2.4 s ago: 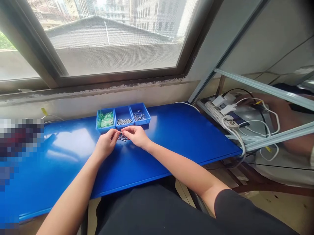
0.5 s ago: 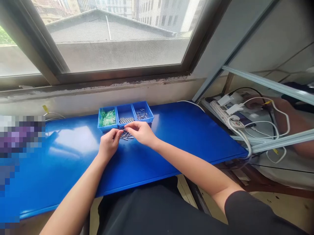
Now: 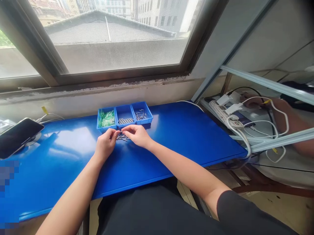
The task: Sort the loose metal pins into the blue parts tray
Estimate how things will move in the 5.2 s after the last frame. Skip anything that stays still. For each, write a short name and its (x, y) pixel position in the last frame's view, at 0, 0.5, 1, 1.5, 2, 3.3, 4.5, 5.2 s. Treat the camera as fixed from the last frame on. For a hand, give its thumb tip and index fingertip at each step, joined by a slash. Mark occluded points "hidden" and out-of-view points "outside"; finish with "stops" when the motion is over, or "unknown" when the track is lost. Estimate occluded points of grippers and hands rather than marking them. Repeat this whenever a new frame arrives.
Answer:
right hand: (123, 132)/(121, 131) (125, 131)/(123, 131) (124, 132)/(123, 131) (124, 132)/(123, 131) (124, 132)/(123, 131) (123, 134)/(122, 134) (122, 132)/(126, 136) (123, 134)/(124, 133)

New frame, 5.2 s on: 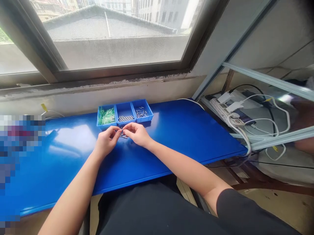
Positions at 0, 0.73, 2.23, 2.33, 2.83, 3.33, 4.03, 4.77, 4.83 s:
small metal pin: (122, 129) (137, 117) hidden hidden hidden hidden hidden hidden hidden
right hand: (123, 132)/(123, 131) (137, 118)/(136, 116) (130, 134)/(124, 135) (130, 133)/(124, 135) (126, 131)/(123, 130) stops

